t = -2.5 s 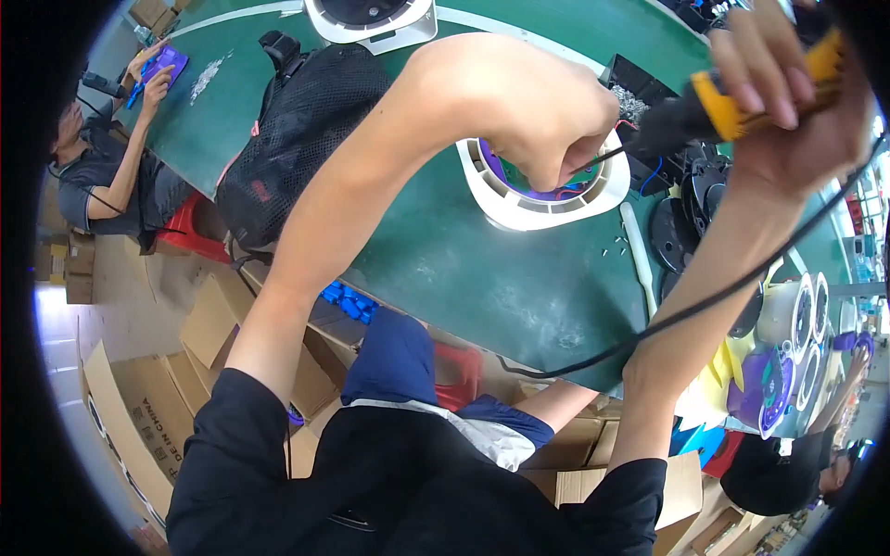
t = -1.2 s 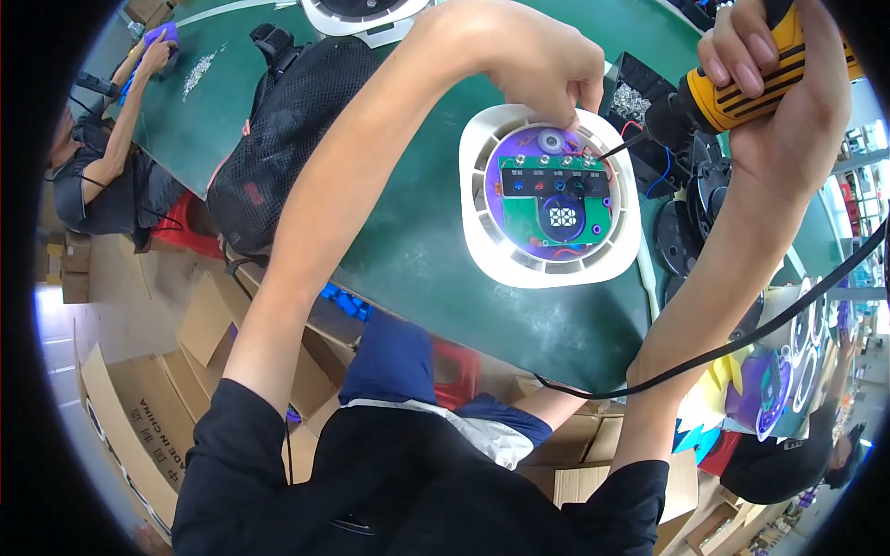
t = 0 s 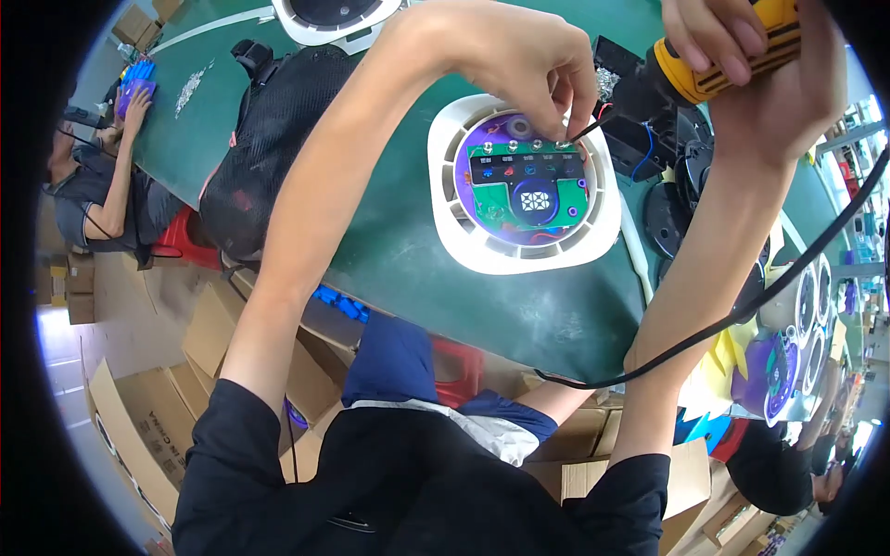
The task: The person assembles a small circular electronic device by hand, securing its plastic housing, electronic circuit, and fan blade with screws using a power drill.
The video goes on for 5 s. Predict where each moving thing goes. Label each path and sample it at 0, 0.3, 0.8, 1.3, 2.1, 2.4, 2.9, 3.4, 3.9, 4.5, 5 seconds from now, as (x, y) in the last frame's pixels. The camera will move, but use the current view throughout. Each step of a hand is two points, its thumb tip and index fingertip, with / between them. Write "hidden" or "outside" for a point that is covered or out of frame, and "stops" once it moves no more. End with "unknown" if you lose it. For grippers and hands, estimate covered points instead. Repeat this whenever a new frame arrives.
yellow power drill: (716, 58) (721, 46) (813, 87) (771, 42) (760, 56) (758, 56) (804, 220) (731, 198) stops
white plastic fan housing: (524, 185) (523, 183) (523, 184) (523, 184) (529, 215) (548, 181) (560, 179) (540, 152) (524, 147) (515, 125) (519, 116)
green circuit board with display: (527, 186) (526, 186) (526, 187) (526, 187) (571, 202) (590, 168) (596, 150) (568, 116) (558, 112) (550, 75) (542, 78)
blue battery pack: hidden hidden hidden hidden hidden hidden hidden hidden hidden (539, 128) (542, 106)
left hand: (560, 135)/(550, 117) (571, 144)/(552, 126) (636, 55)/(634, 49) (607, 82)/(612, 51) (537, 203)/(584, 145) (559, 178)/(602, 113) (586, 186)/(625, 116) (565, 160)/(595, 80) (559, 142)/(588, 94) (557, 114)/(576, 64) (538, 55)/(541, 7)

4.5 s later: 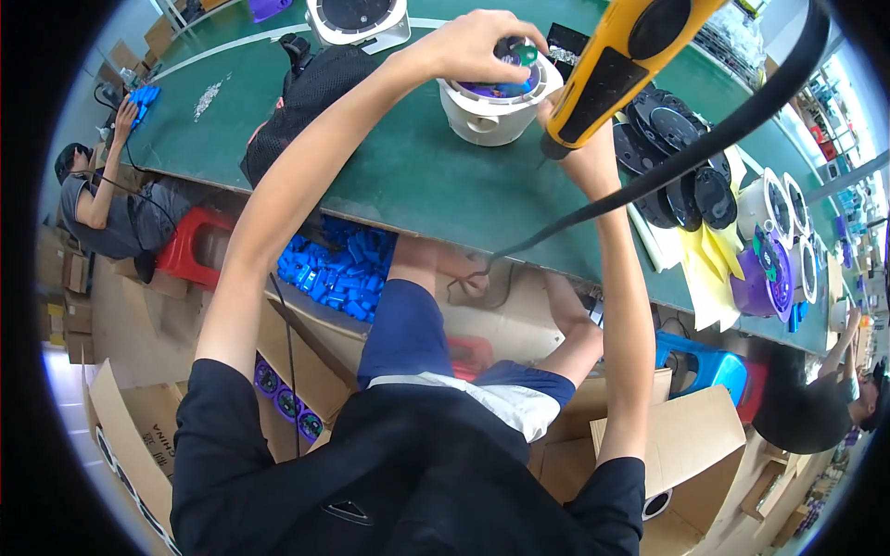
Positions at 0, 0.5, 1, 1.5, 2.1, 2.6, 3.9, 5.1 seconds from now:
yellow power drill: (623, 63) (623, 63) (623, 63) (623, 63) (623, 63) (639, 39) (632, 36) (668, 101)
white plastic fan housing: (494, 100) (496, 95) (483, 112) (501, 85) (484, 103) (480, 71) (471, 107) (506, 158)
green circuit board with display: (515, 54) (509, 56) (504, 59) (499, 61) (497, 66) hidden hidden hidden
blue battery pack: (512, 88) (512, 75) (433, 191) (374, 296) hidden hidden hidden hidden
left hand: (524, 78)/(532, 45) (505, 39)/(503, 10) (541, 82)/(563, 46) (368, 309)/(355, 283) (467, 127)/(481, 76) (420, 33)/(426, 43) (472, 66)/(478, 30) (505, 160)/(557, 113)
right hand: (538, 106)/(546, 107) (539, 85)/(548, 81) (601, 15)/(590, 25) (617, 74)/(602, 67) (520, 144)/(517, 97) (537, 54)/outside (581, 20)/(582, 10) (678, 38)/(634, 29)

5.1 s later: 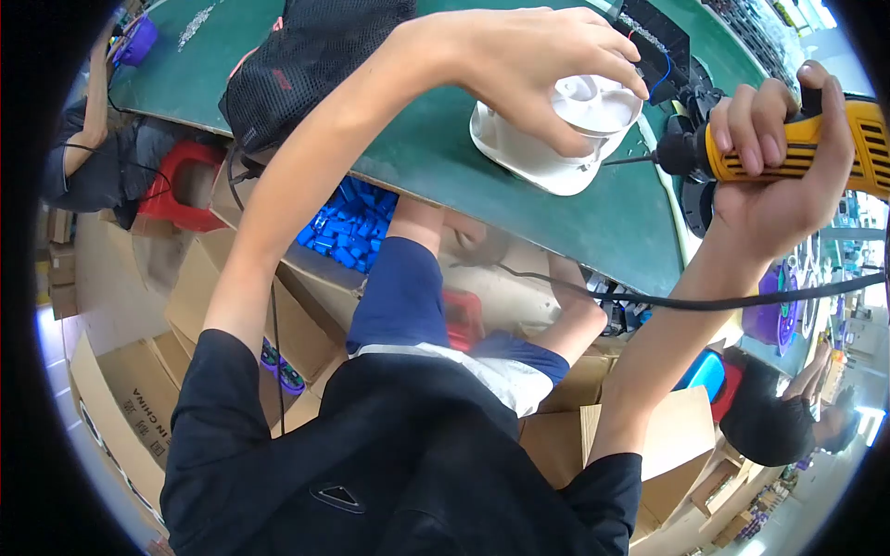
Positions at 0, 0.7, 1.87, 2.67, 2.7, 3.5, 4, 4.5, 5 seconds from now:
yellow power drill: (786, 146) (778, 144) (750, 89) (760, 6) (748, 5) (741, 13) (736, 10) stops
white plastic fan housing: (556, 122) (562, 124) (557, 123) (537, 57) (532, 53) (540, 60) stops
left hand: (569, 132)/(642, 94) (581, 143)/(646, 91) (577, 139)/(635, 104) (576, 54)/outside (576, 52)/outside (558, 55)/outside (564, 57)/(597, 6) (563, 59)/(600, 10) (566, 75)/(592, 6)
right hand: (833, 106)/(794, 67) (828, 97)/(782, 52) (799, 34)/(738, 22) outside outside outside outside outside outside

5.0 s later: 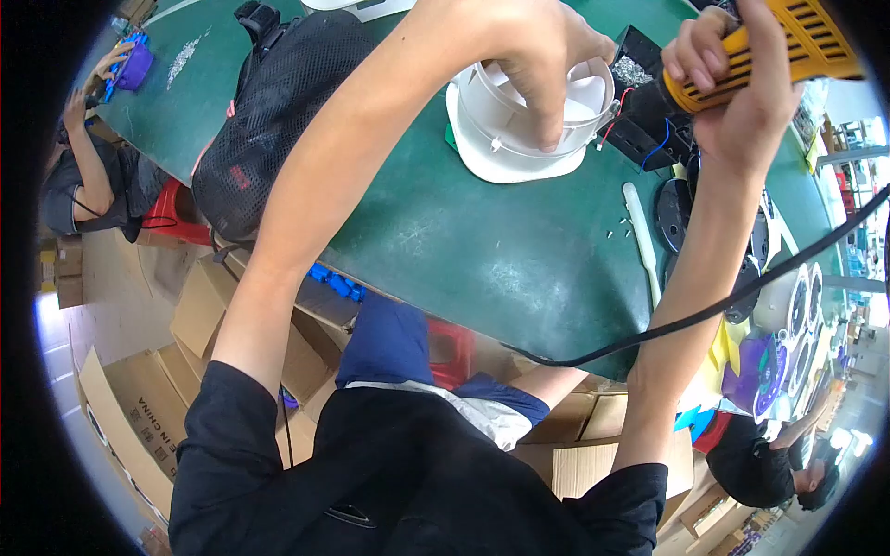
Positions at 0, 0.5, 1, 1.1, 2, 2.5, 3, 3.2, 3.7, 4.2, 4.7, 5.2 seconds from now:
yellow power drill: (751, 56) (750, 63) (750, 66) (750, 66) (721, 60) (776, 77) (769, 77) (755, 74) (719, 78) (724, 69) (739, 68) (766, 88)
white plastic fan housing: (524, 118) (522, 118) (522, 117) (522, 118) (524, 113) (516, 110) (505, 112) (520, 126) (520, 128) (518, 123) (514, 119) (512, 119)
left hand: (536, 158)/(580, 57) (540, 144)/(582, 56) (537, 138)/(583, 54) (533, 136)/(582, 56) (532, 140)/(603, 64) (526, 144)/(589, 59) (556, 137)/(581, 39) (559, 154)/(610, 58) (573, 144)/(583, 54) (584, 138)/(553, 64) (575, 136)/(566, 49) (576, 133)/(565, 49)
right hand: outside outside outside outside outside outside outside outside outside outside outside (814, 55)/(778, 10)

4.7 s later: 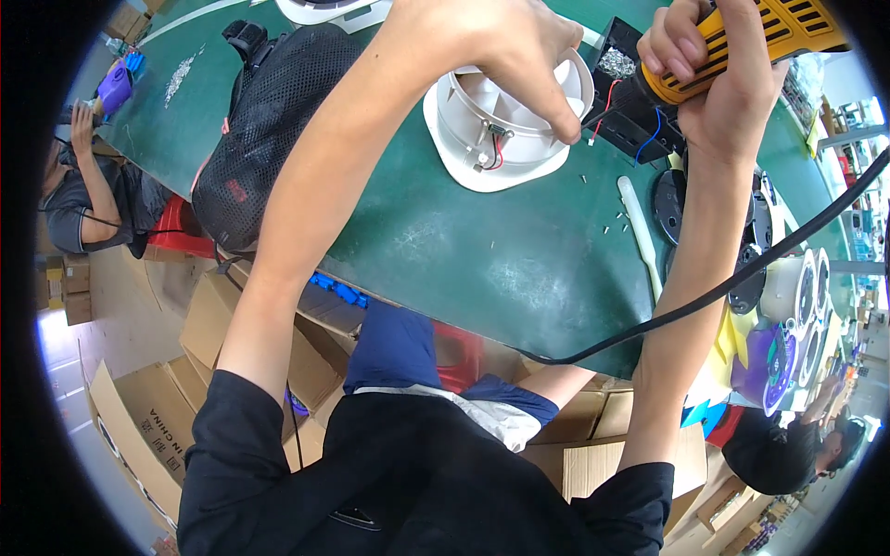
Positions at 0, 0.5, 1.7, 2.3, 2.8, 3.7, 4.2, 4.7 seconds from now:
yellow power drill: (723, 49) (752, 67) (751, 62) (723, 53) (713, 56) (765, 63) (766, 68) (781, 75)
white plastic fan housing: (503, 120) (501, 119) (485, 118) (489, 114) (490, 115) (491, 105) (468, 66) (492, 139)
left hand: (564, 132)/(552, 46) (564, 129)/(551, 45) (541, 130)/(602, 42) (542, 129)/(546, 37) (558, 131)/(513, 62) (541, 131)/(554, 27) (555, 115)/(561, 106) (550, 123)/(567, 46)
right hand: outside (800, 28)/outside outside outside outside outside outside unknown

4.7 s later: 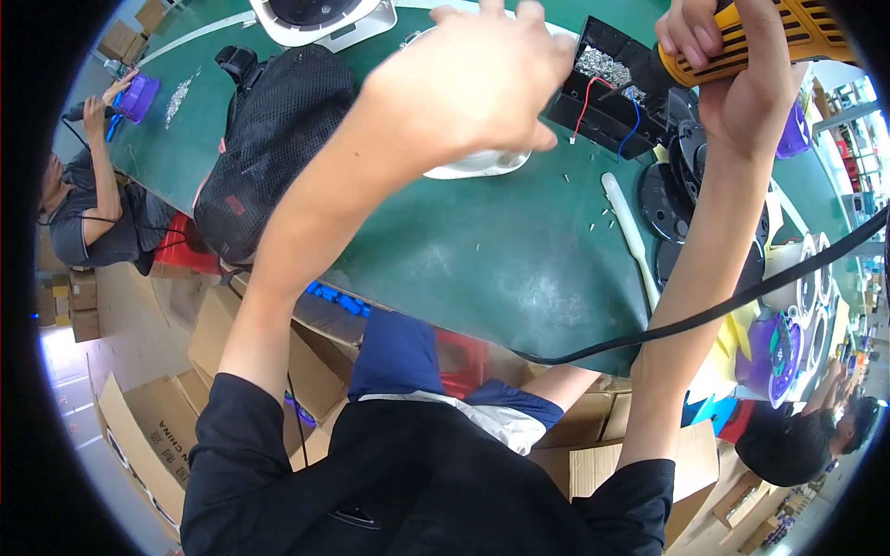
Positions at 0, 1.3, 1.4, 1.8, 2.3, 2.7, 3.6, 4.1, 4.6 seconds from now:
yellow power drill: (737, 42) (739, 27) (733, 25) (775, 21) (788, 34) (796, 50) (426, 200) (239, 123) outside
white plastic fan housing: (476, 146) (482, 76) (479, 77) (481, 68) (499, 26) outside stops
left hand: (522, 124)/(534, 48) (498, 33)/outside (482, 52)/(492, 5) (448, 86)/(450, 57) (500, 86)/outside (546, 44)/outside (411, 186)/(455, 94) unknown
right hand: outside outside outside outside outside (777, 48)/outside (633, 510)/(628, 506) (604, 431)/(602, 426) (616, 413)/(611, 411)

